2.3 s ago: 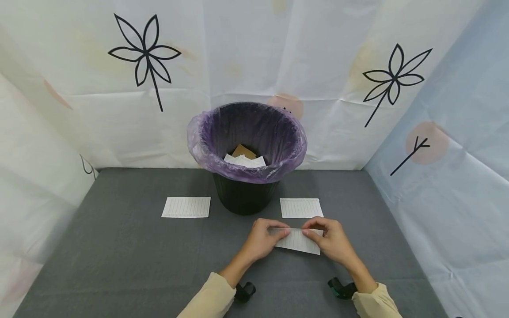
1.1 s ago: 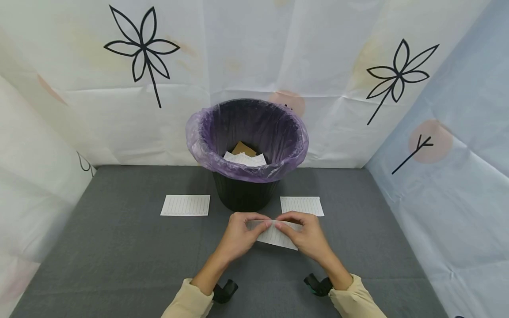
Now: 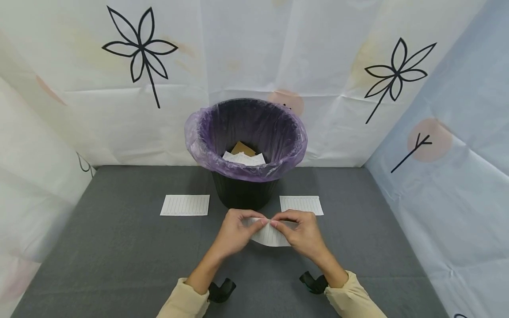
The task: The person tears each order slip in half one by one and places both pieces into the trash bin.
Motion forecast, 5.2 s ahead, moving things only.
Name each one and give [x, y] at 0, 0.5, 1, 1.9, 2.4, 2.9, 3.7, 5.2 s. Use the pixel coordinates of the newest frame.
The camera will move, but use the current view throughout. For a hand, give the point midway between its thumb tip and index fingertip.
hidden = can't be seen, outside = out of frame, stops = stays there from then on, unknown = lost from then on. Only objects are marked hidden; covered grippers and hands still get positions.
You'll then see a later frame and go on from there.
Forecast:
white lined order slip: [269, 233] [265, 233] [261, 229] [255, 223] [247, 218] [241, 214] [243, 145] [250, 93]
left hand: [267, 223] [263, 219] [256, 219] [243, 215] [237, 208] [230, 204] [230, 128] [238, 81]
right hand: [269, 224] [269, 222] [276, 224] [282, 217] [289, 213] [295, 206] [294, 144] [268, 86]

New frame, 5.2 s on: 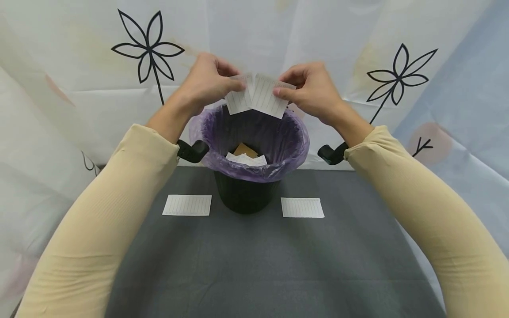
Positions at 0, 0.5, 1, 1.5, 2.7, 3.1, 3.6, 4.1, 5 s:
white lined order slip: [254, 95] [257, 106] [258, 138] hidden hidden hidden hidden hidden hidden
left hand: [243, 83] [247, 94] [249, 98] [246, 106] [237, 168] [244, 198] [244, 214] [240, 225] [188, 209]
right hand: [273, 89] [269, 100] [269, 104] [275, 113] [281, 168] [277, 197] [271, 218] [267, 228] [251, 237]

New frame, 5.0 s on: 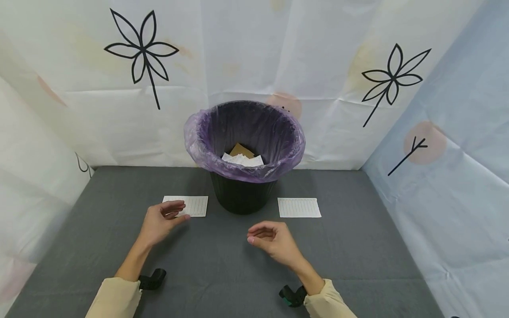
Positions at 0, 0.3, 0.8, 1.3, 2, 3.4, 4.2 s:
white lined order slip: [188, 206] [188, 206] [188, 206] [185, 219] [186, 226] [206, 231] [238, 236]
left hand: [184, 210] [170, 205] [173, 205] [173, 217] [178, 224] [200, 225] [234, 231]
right hand: [246, 238] [223, 236] [199, 226] [194, 218] [193, 223] [211, 222] [242, 228]

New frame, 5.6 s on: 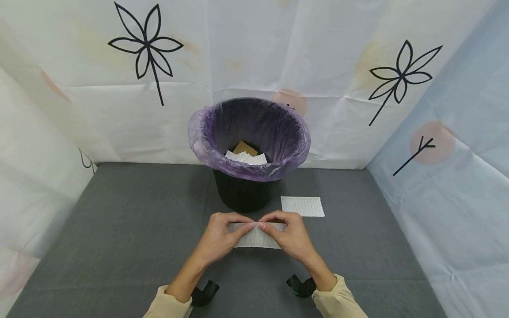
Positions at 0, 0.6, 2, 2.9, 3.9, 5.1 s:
white lined order slip: [257, 236] [253, 239] [254, 228] [246, 219] [253, 188] [259, 111]
left hand: [254, 227] [253, 225] [244, 220] [234, 209] [243, 176] [251, 97]
right hand: [257, 226] [255, 227] [264, 223] [272, 218] [282, 184] [271, 104]

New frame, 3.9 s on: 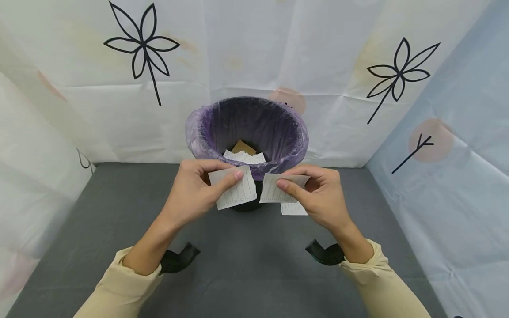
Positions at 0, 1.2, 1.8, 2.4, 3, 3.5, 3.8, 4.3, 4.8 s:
white lined order slip: [250, 187] [255, 110] [254, 102] [251, 107] hidden hidden hidden hidden hidden
left hand: [240, 176] [247, 96] [242, 89] [241, 93] [244, 98] [247, 122] [246, 135] [240, 163] [235, 193]
right hand: [279, 184] [268, 103] [264, 93] [262, 98] [263, 102] [273, 123] [277, 142] [281, 174] [280, 195]

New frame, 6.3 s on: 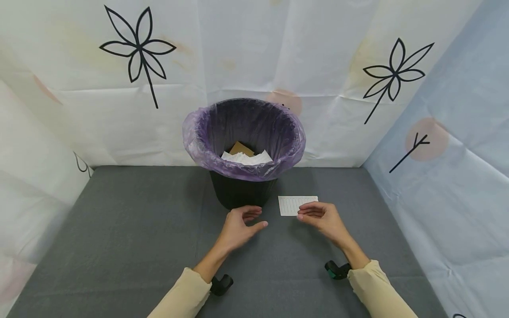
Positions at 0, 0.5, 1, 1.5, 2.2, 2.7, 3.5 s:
white lined order slip: [297, 205] [297, 205] [297, 205] [300, 205] [301, 207] [302, 207] [301, 215]
left hand: [263, 217] [278, 215] [283, 206] [285, 202] [286, 205] [285, 203] [288, 210]
right hand: [298, 214] [314, 205] [317, 200] [314, 202] [311, 203] [313, 202] [311, 211]

